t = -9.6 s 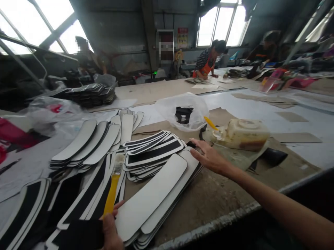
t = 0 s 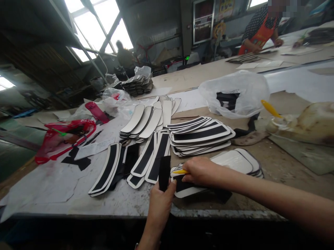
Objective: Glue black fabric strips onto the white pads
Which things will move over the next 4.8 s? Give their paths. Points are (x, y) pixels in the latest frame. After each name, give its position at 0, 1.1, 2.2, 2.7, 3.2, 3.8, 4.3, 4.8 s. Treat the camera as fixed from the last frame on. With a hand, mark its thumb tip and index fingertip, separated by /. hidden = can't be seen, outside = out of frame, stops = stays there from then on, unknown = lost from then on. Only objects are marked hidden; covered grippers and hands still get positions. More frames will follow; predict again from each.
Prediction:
yellow-handled glue brush: (184, 172) (231, 154) (238, 150) (254, 145) (274, 159) (273, 173) (263, 176) (270, 183)
bundle of black fabric strips: (164, 174) (162, 175) hidden (139, 192) (150, 192) (153, 189) (151, 194) (151, 198)
white pad: (214, 172) (205, 175) (202, 177) (201, 177) (217, 183) (211, 191) (204, 194) (204, 200)
black fabric strip: (205, 185) (205, 177) (202, 177) (200, 176) (217, 179) (211, 189) (204, 194) (204, 200)
right hand: (186, 181)/(189, 178) (230, 162)/(236, 160) (230, 159)/(238, 152) (239, 151)/(243, 154) (246, 164)/(268, 176) (248, 175)/(263, 185) (238, 178)/(245, 185) (243, 181)/(255, 195)

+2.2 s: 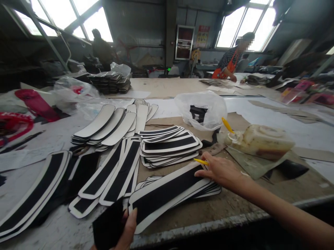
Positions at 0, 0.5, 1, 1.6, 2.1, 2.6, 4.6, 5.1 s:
yellow-handled glue brush: (204, 162) (216, 159) (230, 173) (229, 186) (222, 189) (226, 197) (209, 196) (222, 190)
bundle of black fabric strips: hidden (78, 231) (97, 228) (105, 219) (101, 227) (101, 232) outside (64, 227)
white pad: (170, 192) (168, 195) (183, 199) (177, 208) (170, 214) (169, 220) (148, 210) (112, 167)
black fabric strip: (170, 192) (168, 190) (185, 190) (177, 203) (170, 212) (169, 218) (149, 209) (112, 167)
right hand: (197, 172)/(204, 164) (205, 164)/(208, 167) (209, 179)/(225, 189) (211, 190)/(222, 197) (202, 194)/(208, 200) (206, 196)/(215, 209) (189, 194)/(190, 204) (223, 174)/(205, 183)

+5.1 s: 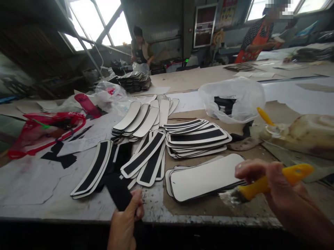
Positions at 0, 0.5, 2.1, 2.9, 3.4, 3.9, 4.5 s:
yellow-handled glue brush: (265, 184) (206, 173) (285, 219) (266, 227) (297, 185) (188, 174) (181, 171)
bundle of black fabric strips: (119, 192) (161, 187) (184, 200) (217, 225) (180, 199) (156, 182) (155, 179)
black fabric strip: hidden hidden hidden (233, 207) (277, 202) (228, 193) (217, 183)
left hand: (143, 188)/(141, 193) (173, 186)/(167, 179) (210, 207)/(215, 218) (233, 231)/(240, 244) unknown
right hand: (267, 166)/(241, 175) (207, 158)/(201, 170) (256, 203)/(251, 216) (234, 215)/(239, 227) (254, 179)/(264, 196) (185, 183)/(188, 186) (179, 181)/(184, 183)

